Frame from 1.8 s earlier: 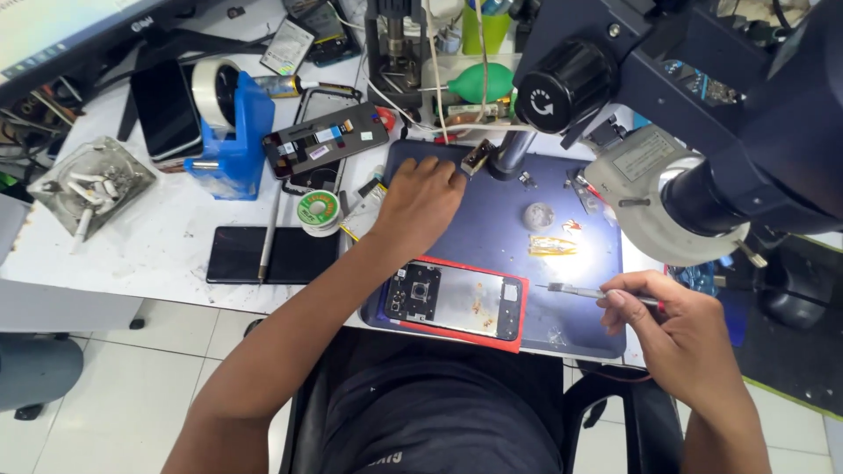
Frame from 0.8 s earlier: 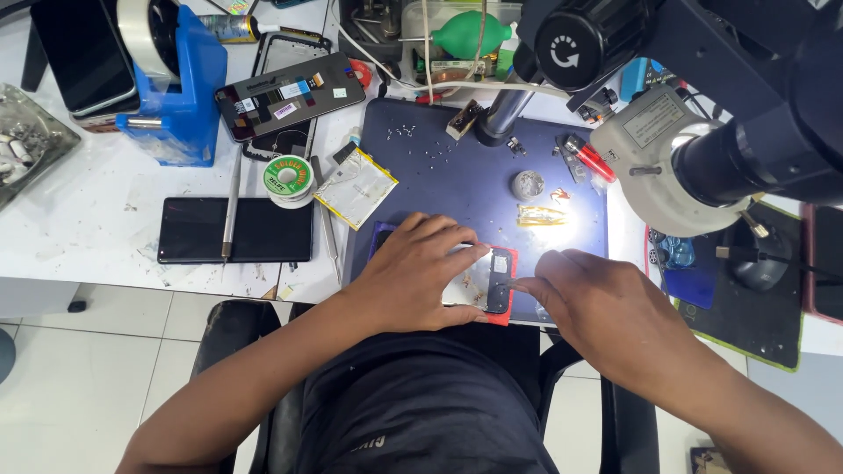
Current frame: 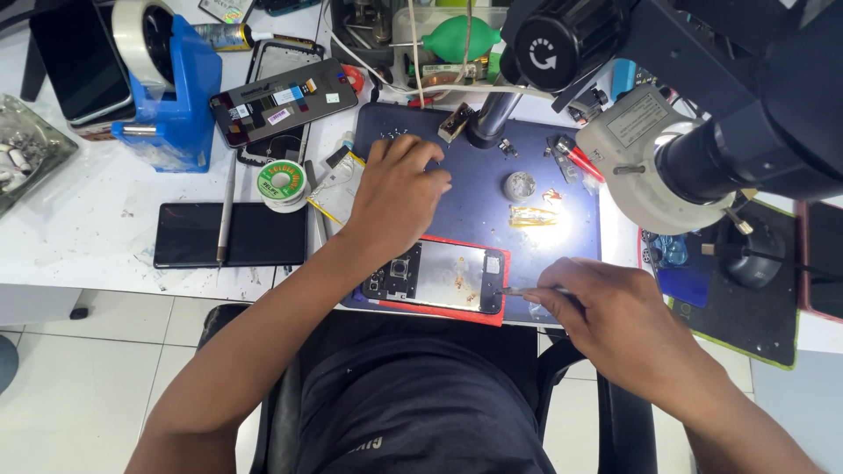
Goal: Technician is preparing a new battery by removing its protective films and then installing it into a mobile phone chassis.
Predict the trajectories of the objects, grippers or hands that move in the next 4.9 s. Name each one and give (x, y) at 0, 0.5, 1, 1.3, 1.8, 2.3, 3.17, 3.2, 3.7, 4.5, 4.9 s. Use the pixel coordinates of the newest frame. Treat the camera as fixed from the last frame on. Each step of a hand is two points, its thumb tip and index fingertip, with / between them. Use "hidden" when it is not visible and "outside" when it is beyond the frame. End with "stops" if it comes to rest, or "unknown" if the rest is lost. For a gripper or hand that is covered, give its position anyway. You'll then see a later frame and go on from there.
silver precision screwdriver with red cap: (540, 291) (508, 265) (525, 280) (524, 280) (538, 295) (541, 289) (546, 278) (546, 278) (530, 295) (516, 295) (510, 295)
left hand: (440, 184)/(442, 188) (489, 332)/(494, 275) (496, 316)/(493, 272) (505, 302)/(495, 280) (437, 178)/(442, 178) (495, 314)/(500, 276) (491, 281)/(493, 280) (488, 274)/(493, 272) (461, 209)/(470, 197) (482, 306)/(483, 301) (479, 306)/(485, 297)
right hand: (534, 297)/(545, 299) (552, 306)/(488, 285) (517, 308)/(511, 279) (541, 287)/(529, 295) (543, 299)/(549, 306) (568, 317)/(500, 295) (563, 285)/(553, 283) (568, 282)/(561, 279) (532, 296)/(528, 301) (544, 307)/(524, 315) (573, 318)/(540, 326)

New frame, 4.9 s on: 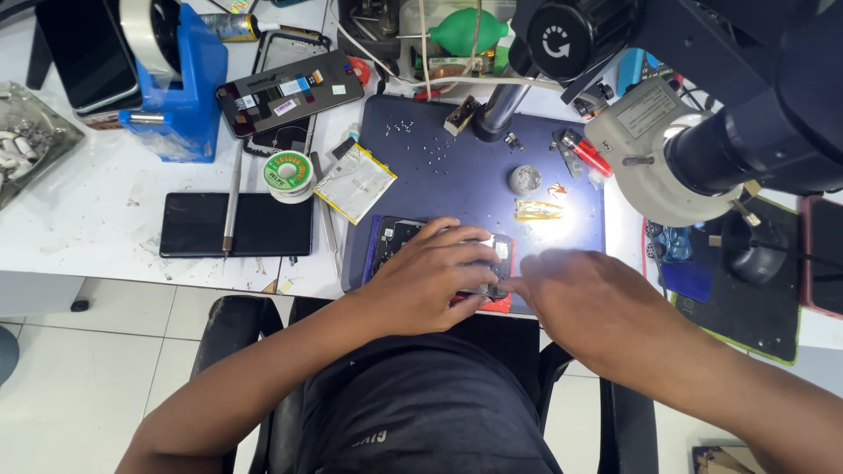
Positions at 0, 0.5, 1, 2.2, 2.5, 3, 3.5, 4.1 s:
smartphone with its back removed: (441, 259) (443, 256) (453, 254) (448, 253) (445, 255) (445, 255) (453, 255) (464, 254)
silver precision screwdriver with red cap: (516, 286) (526, 287) (538, 289) (733, 263) (716, 226) (706, 241) stops
red and purple phone back cover: (439, 267) (439, 267) (439, 267) (439, 267) (439, 267) (439, 267) (443, 273) (474, 256)
black computer mouse: (775, 240) (775, 240) (775, 240) (775, 240) (775, 240) (786, 239) (769, 236) (755, 237)
left hand: (486, 295)/(492, 286) (488, 295)/(495, 283) (493, 293)/(492, 292) (492, 283)/(486, 287) (454, 178)/(445, 184) (457, 207)/(450, 192) (446, 292)/(447, 201) (446, 294)/(436, 206)
right hand: (580, 307)/(547, 315) (538, 293)/(503, 302) (550, 293)/(528, 292) (735, 235)/(728, 230) (741, 223)/(743, 222) (755, 236)/(779, 223) (744, 238)/(779, 221) (737, 236)/(774, 226)

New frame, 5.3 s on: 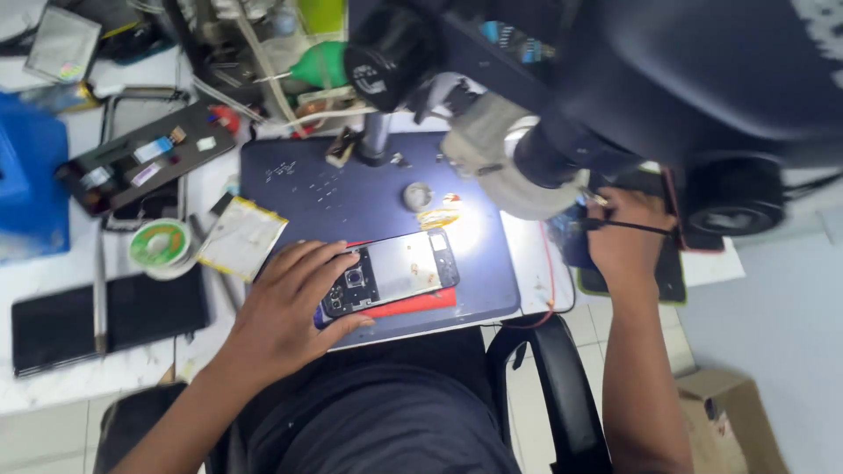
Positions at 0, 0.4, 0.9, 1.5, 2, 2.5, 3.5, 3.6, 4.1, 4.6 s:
smartphone with its back removed: (389, 273) (379, 275) (376, 287) (378, 283) (375, 285) (381, 282) (376, 283) (376, 284) (382, 280) (382, 277)
silver precision screwdriver with red cap: hidden hidden (504, 284) (405, 323) (409, 323) (396, 305) (383, 308) (380, 310) (401, 323) (404, 319)
left hand: (368, 319)/(350, 259) (355, 317)/(346, 260) (353, 329)/(338, 262) (353, 332)/(335, 263) (353, 331)/(341, 279) (349, 324)/(376, 297) (351, 326)/(365, 298) (351, 325)/(361, 295) (356, 327)/(351, 281) (356, 330)/(350, 278)
right hand: (603, 217)/(583, 211) (579, 207)/(580, 217) (479, 304)/(462, 288) (408, 326)/(379, 308) (410, 325)/(415, 317) (397, 306)/(398, 303) (387, 316)/(383, 311) (393, 309)/(386, 307) (396, 329)/(386, 318) (400, 323)/(396, 310)

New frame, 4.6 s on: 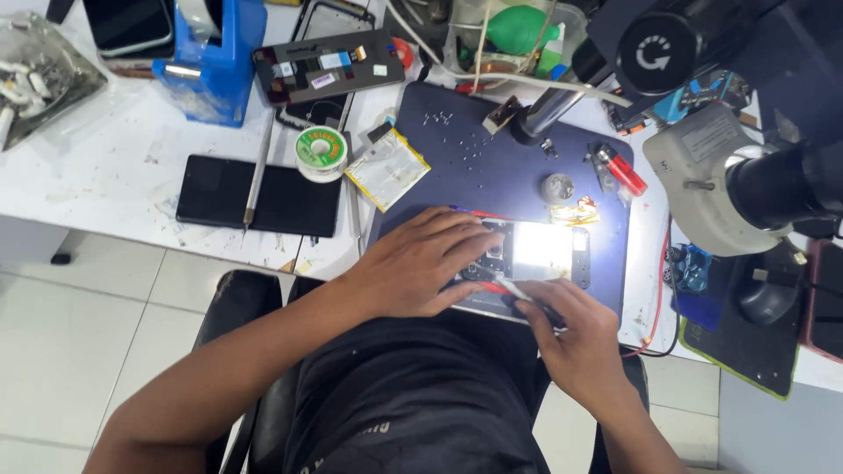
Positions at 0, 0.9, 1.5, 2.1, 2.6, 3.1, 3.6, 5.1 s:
smartphone with its back removed: (527, 254) (538, 263) (535, 257) (530, 257) (519, 255) (535, 259) (530, 257) (496, 207)
silver precision screwdriver with red cap: (529, 302) (582, 304) (587, 288) (604, 292) (650, 256) (667, 276) (676, 273) (781, 264)
left hand: (478, 293)/(496, 242) (491, 291)/(494, 251) (481, 290)/(490, 272) (472, 284)/(475, 281) (463, 282)/(482, 282) (486, 286)/(470, 282) (481, 291)/(491, 227) (539, 214)/(502, 172)
right hand: (525, 303)/(523, 290) (553, 308)/(544, 288) (529, 282)/(526, 274) (576, 294)/(569, 296) (615, 257)/(621, 262) (646, 270)/(646, 273) (662, 270)/(659, 281) (546, 289)/(529, 287)

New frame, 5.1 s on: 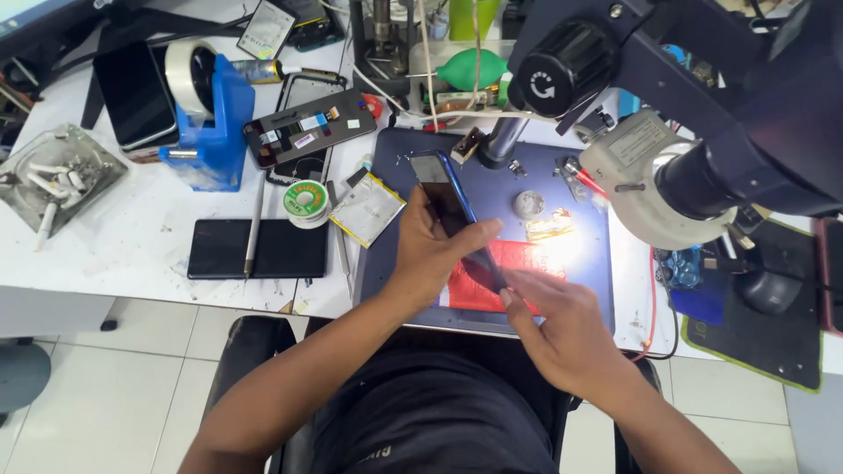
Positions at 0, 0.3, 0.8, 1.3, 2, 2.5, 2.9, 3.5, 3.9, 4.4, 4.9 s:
smartphone with its back removed: (457, 224) (460, 231) (458, 230) (459, 231) (472, 243) (481, 246) (503, 246) (505, 262) (494, 266) (498, 299) (480, 283)
left hand: (497, 225)/(460, 192) (502, 233)/(465, 194) (505, 236)/(462, 191) (501, 236)/(460, 197) (507, 276)/(462, 216) (508, 280)/(462, 225) (516, 283)/(474, 225) (504, 307)/(477, 238) (487, 311)/(464, 246) (474, 351)/(477, 283) (474, 335)/(466, 254)
right hand: (509, 295)/(500, 294) (514, 297)/(519, 317) (508, 296)/(490, 295) (507, 289)/(489, 279) (514, 248)/(507, 217) (535, 246)/(515, 250) (553, 228)/(532, 207) (560, 210)/(535, 224) (538, 251)/(524, 248) (571, 241)/(561, 279) (616, 269)/(620, 256)

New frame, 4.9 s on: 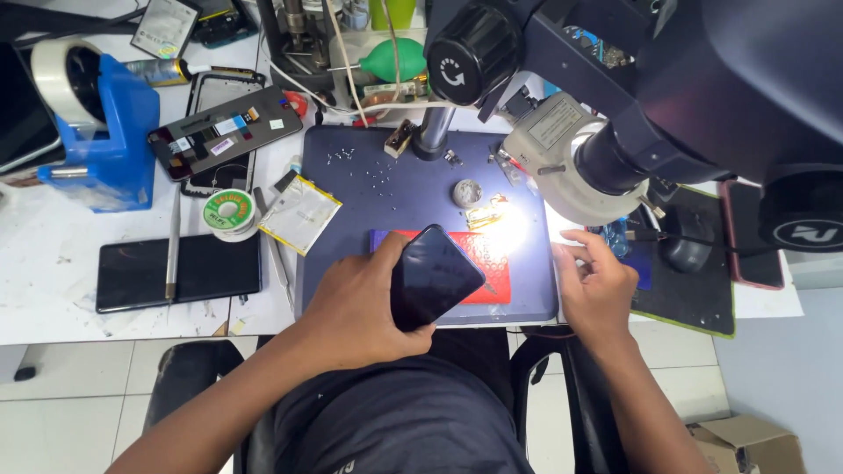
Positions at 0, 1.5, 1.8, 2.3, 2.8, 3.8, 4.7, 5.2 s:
smartphone with its back removed: (429, 279) (447, 272) (444, 270) (450, 282) (448, 286) (436, 216) (403, 237) (422, 233)
left hand: (427, 332)/(413, 251) (461, 324)/(425, 247) (468, 317)/(427, 247) (458, 333)/(419, 259) (426, 329)/(430, 260) (410, 248)/(344, 124) (419, 258)/(377, 180) (419, 232)/(386, 180)
right hand: (560, 249)/(562, 237) (494, 275)/(482, 241) (482, 285)/(480, 235) (499, 267)/(476, 260) (507, 286)/(485, 278) (509, 281)/(502, 252) (448, 255)/(437, 247) (448, 215)/(435, 197)

